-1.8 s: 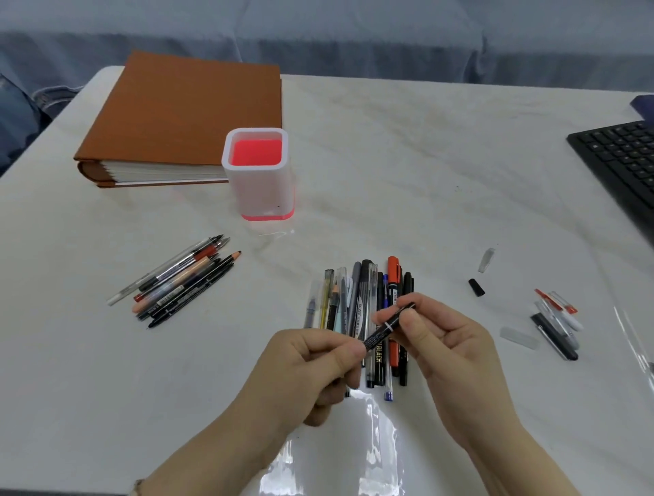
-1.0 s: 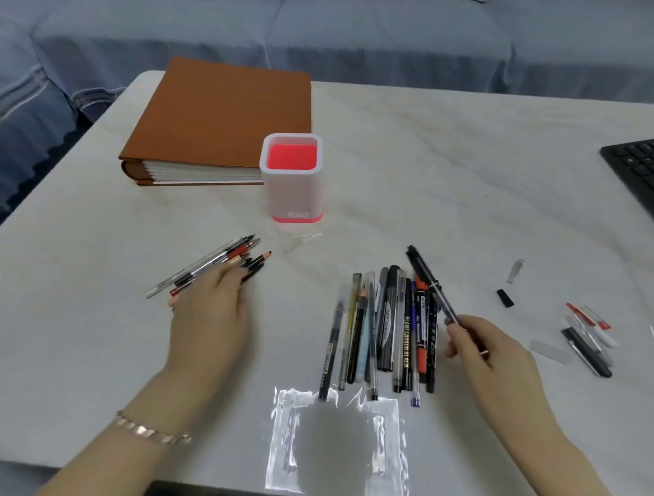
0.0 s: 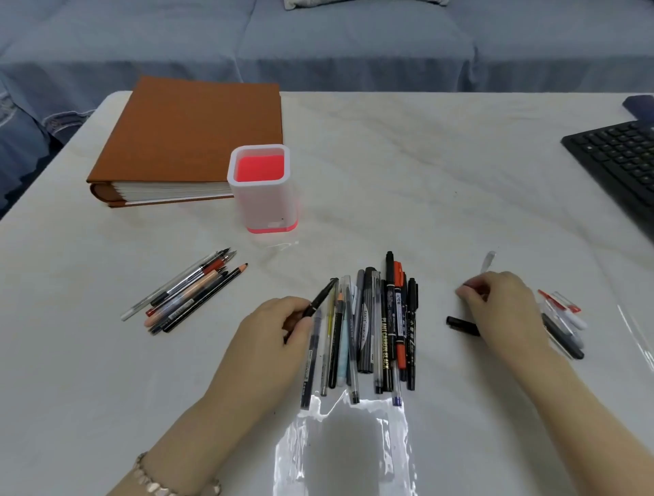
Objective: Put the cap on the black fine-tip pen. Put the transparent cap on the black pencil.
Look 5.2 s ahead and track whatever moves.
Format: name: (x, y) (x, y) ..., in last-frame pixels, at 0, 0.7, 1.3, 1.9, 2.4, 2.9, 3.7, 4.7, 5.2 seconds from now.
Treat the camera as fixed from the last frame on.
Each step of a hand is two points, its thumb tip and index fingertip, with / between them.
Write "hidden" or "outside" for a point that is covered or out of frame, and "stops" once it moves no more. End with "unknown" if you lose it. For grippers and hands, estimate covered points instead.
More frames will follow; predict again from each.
black fine-tip marker: (309, 311) (299, 306) (315, 321) (322, 296) (323, 321) (342, 343) (357, 337) (368, 294) (378, 315)
small black cap: (478, 292) (395, 318) (379, 331) hidden hidden hidden hidden hidden hidden
black marker cap: (463, 326) (463, 326) (463, 326) (443, 322) (431, 319) (417, 306) (396, 316) hidden hidden
black pencil: (205, 298) (205, 298) (205, 298) (205, 298) (205, 298) (205, 298) (205, 298) (217, 288) (313, 286)
left hand: (309, 311)/(329, 312) (291, 295)/(303, 288) (315, 312)/(320, 310) (328, 285)/(339, 277) (329, 318)/(335, 314) (353, 347)/(361, 332) (365, 339)/(370, 349) (210, 322)/(209, 312) (308, 283)/(314, 281)
right hand: (464, 286)/(462, 289) (396, 328)/(399, 318) (370, 340)/(371, 326) (417, 326)/(408, 317) (423, 319)/(423, 320) (434, 291)/(406, 290) (397, 305)/(385, 311) (349, 291)/(345, 276) (470, 285)/(460, 262)

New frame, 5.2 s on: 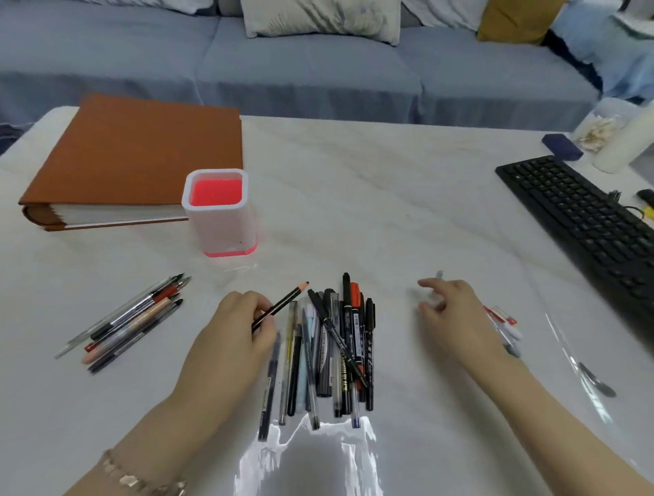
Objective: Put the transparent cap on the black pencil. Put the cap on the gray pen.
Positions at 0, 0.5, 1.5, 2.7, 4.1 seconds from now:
black pencil: (270, 312) (302, 322) (318, 355) (339, 330) (343, 340)
slim transparent pencil cap: (438, 279) (422, 289) (387, 303) (335, 295) hidden
gray pen: (137, 335) (137, 335) (137, 335) (169, 330) (303, 350)
frosted pen cap: (470, 353) (470, 353) (470, 353) (470, 353) (408, 349)
left hand: (265, 308)/(271, 306) (299, 326)/(309, 327) (318, 361)/(332, 359) (140, 373)/(153, 353) (307, 354)/(325, 357)
right hand: (422, 303)/(413, 282) (424, 296)/(419, 295) (391, 315)/(392, 278) (338, 317)/(331, 308) (423, 348)/(400, 317)

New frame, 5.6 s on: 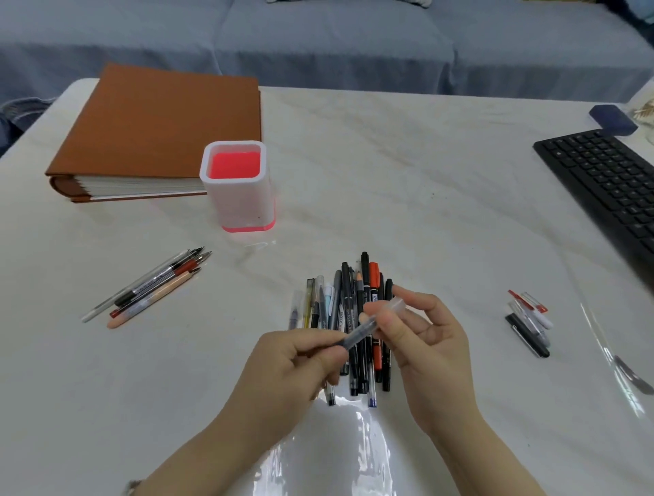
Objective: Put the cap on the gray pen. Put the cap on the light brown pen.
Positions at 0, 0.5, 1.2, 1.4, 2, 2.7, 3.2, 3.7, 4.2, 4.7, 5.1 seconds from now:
gray pen: (353, 339) (330, 333) stops
frosted pen cap: (387, 312) (358, 280) hidden hidden hidden hidden hidden hidden hidden hidden hidden
light brown pen: (152, 299) (152, 299) (202, 297) (268, 296) (338, 317) (307, 322) (326, 344) (335, 350) (349, 351) (335, 325) (312, 330)
clear cap with gray tip: (529, 323) (529, 323) (529, 323) (529, 323) (510, 305) (466, 284) (420, 301) (408, 319) (401, 334) (371, 300) (319, 271)
black pen cap with clip: (527, 335) (527, 335) (527, 335) (527, 335) (527, 335) (472, 312) (475, 320) (478, 327) stops
left hand: (336, 341)/(358, 345) (207, 317)/(219, 302) (193, 318)/(188, 321) (270, 297)/(270, 297) (333, 316)/(344, 314) (312, 321)/(323, 324) (337, 343)/(343, 331) (359, 363)/(358, 340) (360, 361)/(365, 339) (332, 322)/(345, 330) (175, 320)/(184, 296)
right hand: (362, 317)/(388, 292) (345, 279)/(344, 243) (357, 319)/(345, 309) (421, 318)/(412, 314) (500, 317)/(506, 304) (464, 279)/(447, 283) (433, 274)/(407, 296) (391, 295)/(379, 322) (377, 303)/(365, 337) (354, 291)/(345, 321) (308, 276)/(306, 257)

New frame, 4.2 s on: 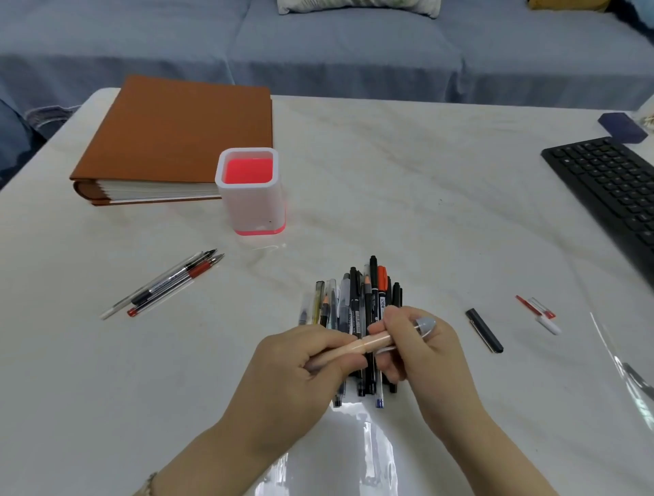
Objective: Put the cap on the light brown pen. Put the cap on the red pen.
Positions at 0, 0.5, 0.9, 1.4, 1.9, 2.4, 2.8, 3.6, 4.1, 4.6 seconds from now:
light brown pen: (358, 349) (345, 324) (322, 330) (323, 335) stops
clear cap with gray tip: (409, 332) (378, 301) (327, 273) hidden hidden hidden hidden hidden hidden hidden
red gel pen: (176, 285) (176, 285) (176, 285) (191, 289) (293, 306) (317, 312) (321, 309) (329, 324) (342, 331) (354, 338)
clear cap with red clip: (535, 307) (535, 307) (535, 307) (535, 307) (523, 306) (511, 305) (473, 280) (397, 295) (408, 302) (393, 318)
left hand: (369, 359)/(374, 338) (341, 322)/(353, 330) (189, 318)/(199, 296) (181, 298)/(177, 297) (287, 303)/(293, 309) (311, 313)/(322, 319) (318, 312)/(327, 321) (321, 329)/(339, 325) (331, 341)/(351, 344) (345, 340)/(367, 340)
right hand: (384, 304)/(373, 337) (362, 293)/(354, 322) (318, 279)/(316, 260) (332, 317)/(327, 310) (510, 302)/(498, 289) (521, 305)/(510, 312) (470, 280)/(454, 270) (406, 284)/(384, 283) (425, 288)/(402, 289) (400, 296)/(391, 307)

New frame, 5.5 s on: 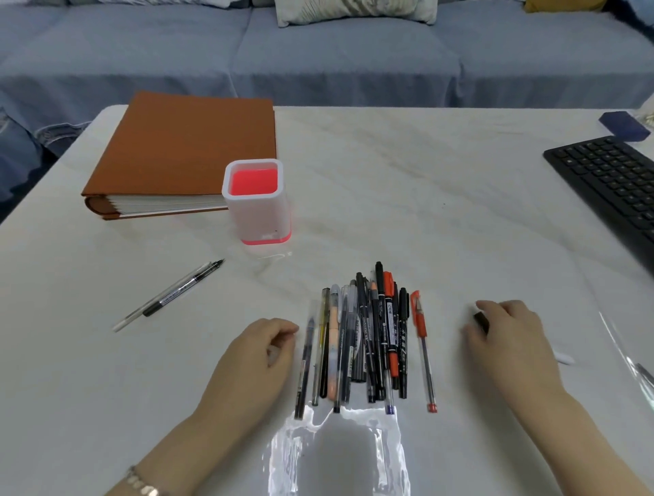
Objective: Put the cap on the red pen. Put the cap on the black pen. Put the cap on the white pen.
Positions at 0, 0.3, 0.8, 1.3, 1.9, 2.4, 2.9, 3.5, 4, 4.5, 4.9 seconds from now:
black gel pen with clear barrel: (183, 288) (183, 288) (202, 297) (292, 312) (329, 344) (335, 363) (303, 336) (309, 338) (313, 307) stops
black pen cap with clip: (482, 321) (436, 322) (380, 321) (407, 298) (414, 319) (389, 349) (348, 307) (324, 294) hidden hidden hidden
white pen: (161, 297) (161, 297) (161, 297) (161, 297) (161, 297) (161, 297) (161, 297) (187, 310) (337, 314) (362, 321) (343, 325)
white pen cap: (563, 359) (563, 359) (563, 359) (563, 359) (563, 359) (563, 359) (563, 359) (563, 359) (538, 344) (511, 326) (418, 331)
left hand: (292, 334)/(306, 329) (221, 302)/(224, 280) (184, 319)/(186, 316) (298, 317)/(302, 323) (330, 366)/(344, 347) (343, 363)/(353, 371) (313, 342)/(319, 338) (178, 315)/(184, 311) (338, 311)/(345, 308) (357, 327)/(368, 326) (340, 331)/(351, 330)
right hand: (474, 325)/(476, 305) (423, 320)/(429, 334) (359, 317)/(358, 308) (403, 294)/(385, 294) (415, 337)/(391, 316) (367, 354)/(360, 359) (326, 313)/(326, 314) (307, 315)/(312, 315) (485, 327)/(466, 310) (505, 329)/(496, 322) (406, 327)/(408, 317)

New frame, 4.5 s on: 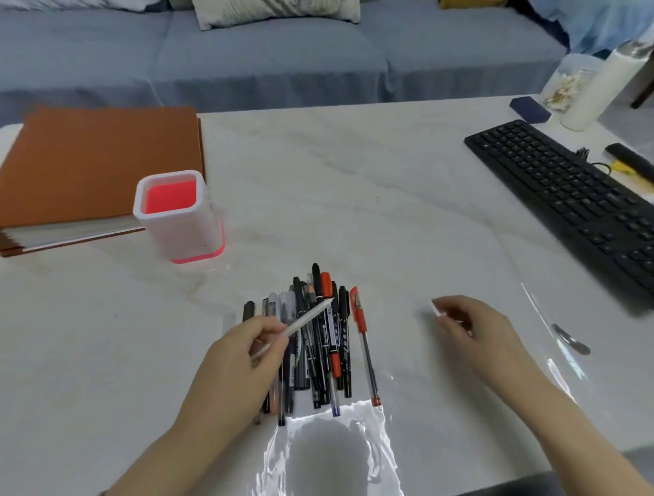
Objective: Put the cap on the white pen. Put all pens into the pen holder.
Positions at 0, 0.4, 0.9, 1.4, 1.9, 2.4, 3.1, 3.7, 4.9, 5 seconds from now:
black twin-tip marker: (321, 312) (321, 312) (321, 312) (321, 312) (321, 312) (321, 312) (331, 300) (336, 294) (195, 228) (198, 232)
black fine-tip marker: (307, 343) (307, 343) (307, 343) (307, 343) (307, 343) (307, 343) (307, 343) (326, 297) (144, 236) (151, 246)
white pen: (290, 329) (265, 337) (239, 354) (258, 356) (282, 325) (294, 275) (128, 307) stops
white pen cap: (437, 310) (346, 330) (312, 310) (306, 321) (318, 288) (339, 250) (146, 301) (146, 301) hidden hidden
white and pink pen holder: (181, 217) (181, 217) (181, 217) (181, 217) (181, 217) (173, 222) (160, 307) (176, 301) (183, 296) (183, 296)
left hand: (289, 335)/(297, 333) (269, 343)/(276, 341) (247, 355)/(253, 347) (260, 363)/(271, 353) (279, 330)/(290, 340) (157, 236)/(156, 230) (156, 328)/(153, 316) (167, 322)/(167, 308) (177, 312)/(172, 295) (177, 312)/(172, 295)
right hand: (435, 313)/(426, 307) (338, 327)/(339, 317) (319, 289)/(311, 302) (304, 318)/(292, 324) (309, 278)/(296, 301) (338, 242)/(318, 249) (284, 264)/(298, 247) (311, 282)/(317, 295) (154, 212)/(146, 185) (163, 225)/(147, 168)

